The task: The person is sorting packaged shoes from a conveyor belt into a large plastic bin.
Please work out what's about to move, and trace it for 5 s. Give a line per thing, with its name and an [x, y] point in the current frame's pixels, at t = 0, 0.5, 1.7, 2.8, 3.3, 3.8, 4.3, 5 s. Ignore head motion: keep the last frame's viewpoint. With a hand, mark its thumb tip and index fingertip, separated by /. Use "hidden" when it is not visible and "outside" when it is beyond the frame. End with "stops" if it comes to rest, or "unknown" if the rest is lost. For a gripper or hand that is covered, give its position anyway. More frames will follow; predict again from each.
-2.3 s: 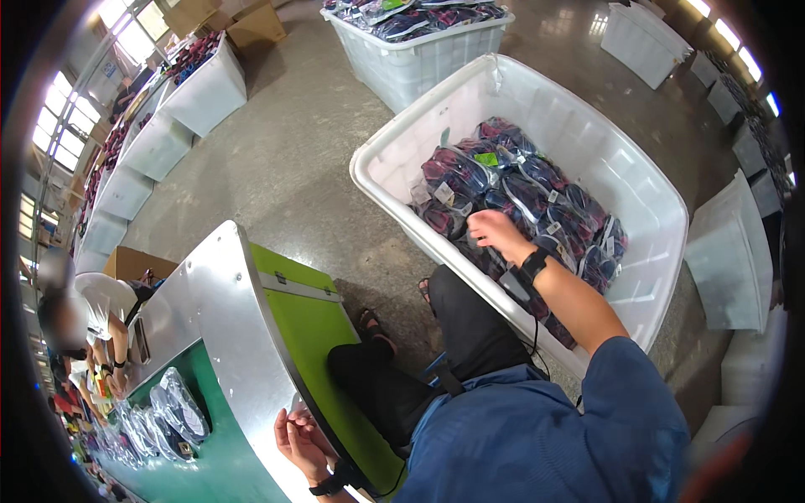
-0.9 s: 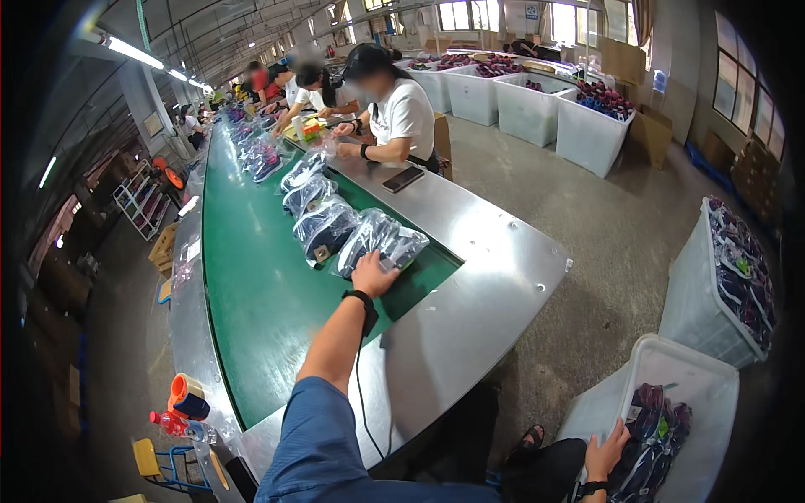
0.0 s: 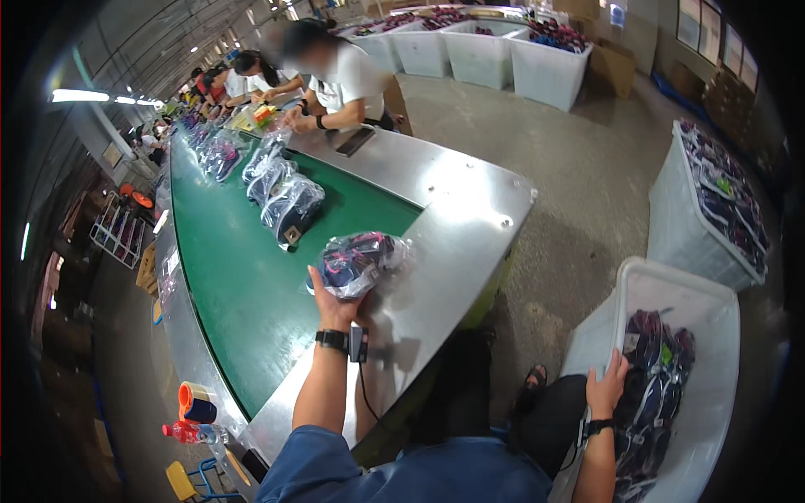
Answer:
bagged pair of navy and pink shoes: [358, 262] [394, 300] [670, 354] [612, 333] [630, 339] stops
bagged pair of navy and pink shoes: [292, 207] [292, 207] [292, 207] [292, 207] [292, 207] [292, 207] [292, 207] [322, 226]
left hand: [313, 264]/[344, 252] [349, 294]/[374, 288] [428, 290]/[440, 292] [415, 288]/[419, 293] [415, 284]/[423, 283] [424, 292]/[433, 288] [422, 284]/[434, 284] [338, 240]/[321, 226]
right hand: [595, 372]/[619, 349] [592, 375]/[616, 353] [698, 384]/[693, 373] [589, 349]/[599, 333] [611, 365]/[607, 356] [586, 384]/[619, 363] stops

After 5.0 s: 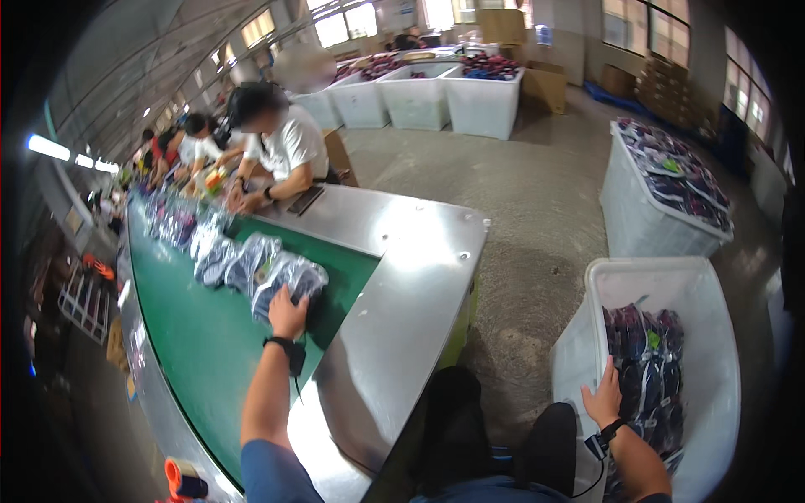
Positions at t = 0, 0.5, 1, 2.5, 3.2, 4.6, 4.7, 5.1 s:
bagged pair of navy and pink shoes: [287, 284] [314, 302] [332, 307] [449, 382] [555, 476] [618, 390] stops
bagged pair of navy and pink shoes with green tag: [252, 262] [252, 262] [252, 262] [252, 262] [252, 262] [252, 262] [252, 262] [303, 273]
left hand: [305, 297]/[285, 285] [333, 328]/[318, 319] [340, 304]/[309, 271] [403, 376]/[408, 351] [540, 462]/[554, 429] [363, 376]/[365, 377] [381, 371]/[383, 368] [316, 291]/[308, 282]
right hand: [586, 390]/[614, 356] [583, 391]/[613, 358] [581, 390]/[612, 360] [601, 409]/[608, 388] [603, 455]/[596, 450] [607, 405]/[615, 396] [622, 399]/[625, 388] [598, 383]/[615, 364]

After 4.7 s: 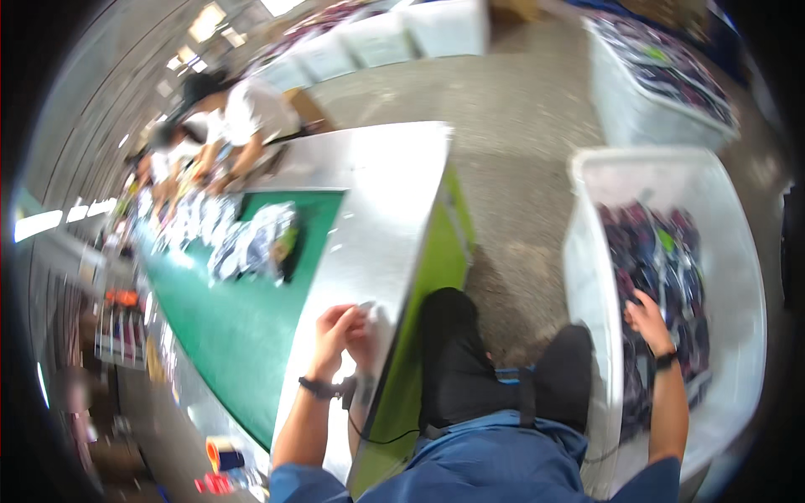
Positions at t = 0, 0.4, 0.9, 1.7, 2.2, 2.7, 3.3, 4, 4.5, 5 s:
bagged pair of navy and pink shoes with green tag: [270, 239] [265, 237] [276, 242] [274, 283] [290, 305] [303, 294] [511, 420] [669, 276] [647, 289] [647, 289]
left hand: [352, 311]/[356, 307] [284, 249]/[278, 244] [276, 252]/[273, 252] [273, 324]/[285, 314] [254, 307]/[258, 298] [281, 320]/[296, 305] [457, 395]/[487, 355] [365, 318]/[381, 303] [333, 322]/[349, 310] [360, 315]/[371, 312]
right hand: [630, 304]/[633, 291] [597, 288]/[613, 263] [585, 288]/[608, 266] [580, 287]/[603, 265] [584, 287]/[603, 266] [598, 286]/[609, 268] [545, 374]/[537, 370] [708, 297]/[695, 296] [653, 306]/[646, 311] [589, 305]/[610, 268]

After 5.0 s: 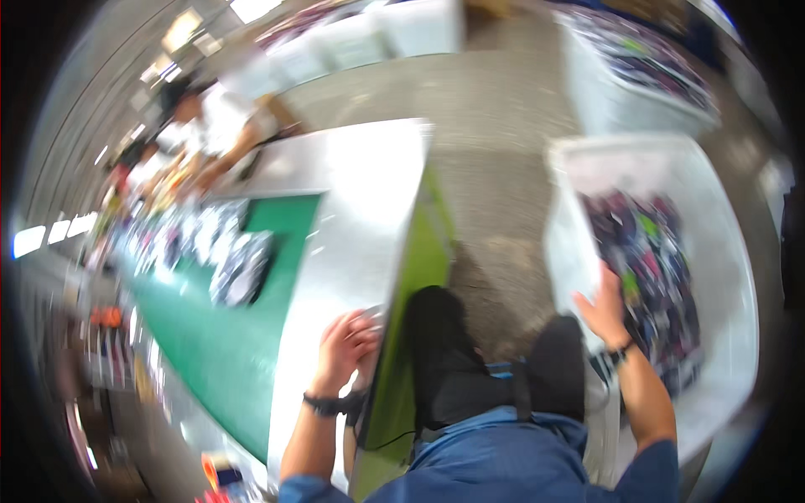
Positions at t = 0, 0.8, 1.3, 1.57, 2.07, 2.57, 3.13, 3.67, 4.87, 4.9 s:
bagged pair of navy and pink shoes: [243, 267] [247, 272] [266, 328] [270, 316] [364, 325] [467, 404] [520, 408] [664, 269] stops
left hand: [350, 316]/[361, 313] [280, 299]/[253, 288] [226, 354]/[249, 330] [232, 340]/[252, 323] [304, 335]/[341, 319] [415, 365]/[453, 374] [488, 346]/[513, 372] [373, 311]/[382, 301] [358, 311]/[365, 308] [361, 309]/[369, 305]
right hand: [577, 296]/[596, 259] [588, 291]/[607, 256] [584, 292]/[604, 257] [581, 290]/[601, 255] [578, 308]/[587, 275] [551, 355]/[536, 331] [574, 409]/[579, 359] [698, 301]/[694, 293] [583, 313]/[600, 278] [587, 314]/[602, 279]

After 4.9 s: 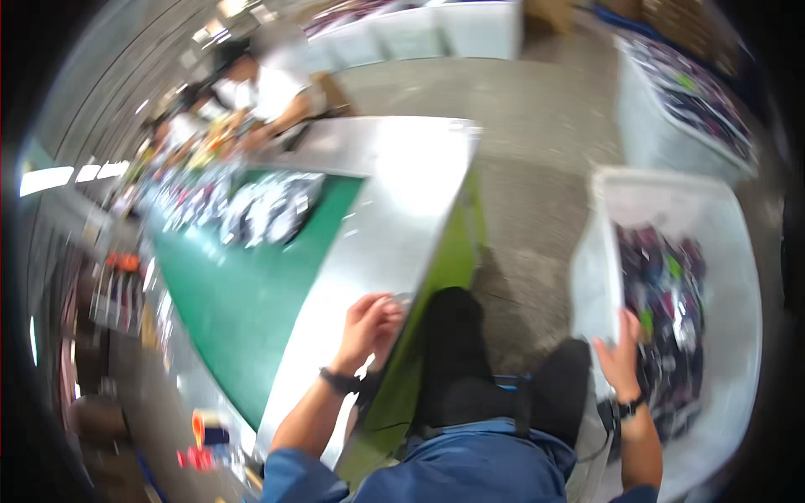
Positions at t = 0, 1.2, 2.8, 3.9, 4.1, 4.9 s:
bagged pair of navy and pink shoes: [287, 205] hidden [485, 370] [699, 293] stops
left hand: [383, 300]/[391, 296] [480, 156]/[488, 149] [489, 372]/[494, 351] [442, 342]/[453, 333] [437, 341]/[448, 332] [620, 298]/[620, 283]
right hand: [601, 341]/[622, 308] [581, 325]/[606, 305] [579, 341]/[557, 340] [699, 343]/[691, 343] [669, 339]/[660, 340] unknown

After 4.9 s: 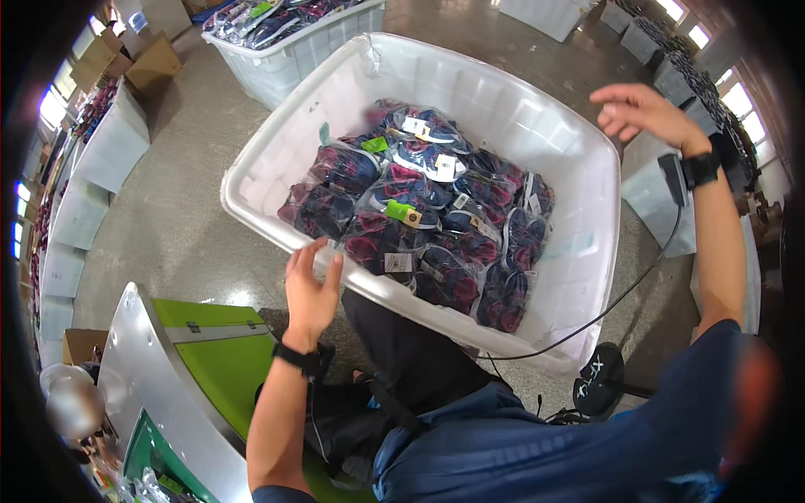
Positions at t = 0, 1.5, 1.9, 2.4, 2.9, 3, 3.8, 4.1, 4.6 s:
bagged pair of navy and pink shoes with green tag: [161, 488] [161, 488] [161, 488] [161, 488] [174, 502] [181, 488] [192, 495] [214, 488] [229, 462]
left hand: [335, 261]/[324, 248] [331, 241]/[333, 236] [337, 236]/[331, 236] [327, 375]/[320, 350] [176, 478]/[170, 475] [174, 487]/[171, 493] outside outside [228, 483]/[208, 457]
right hand: [604, 107]/[590, 100] [425, 153]/[426, 141] [415, 341]/[398, 299] [417, 328]/[395, 282] [383, 276]/[354, 241] [383, 275]/[355, 239] [379, 279]/[349, 243] [371, 287]/[345, 247] [370, 296]/[353, 262]

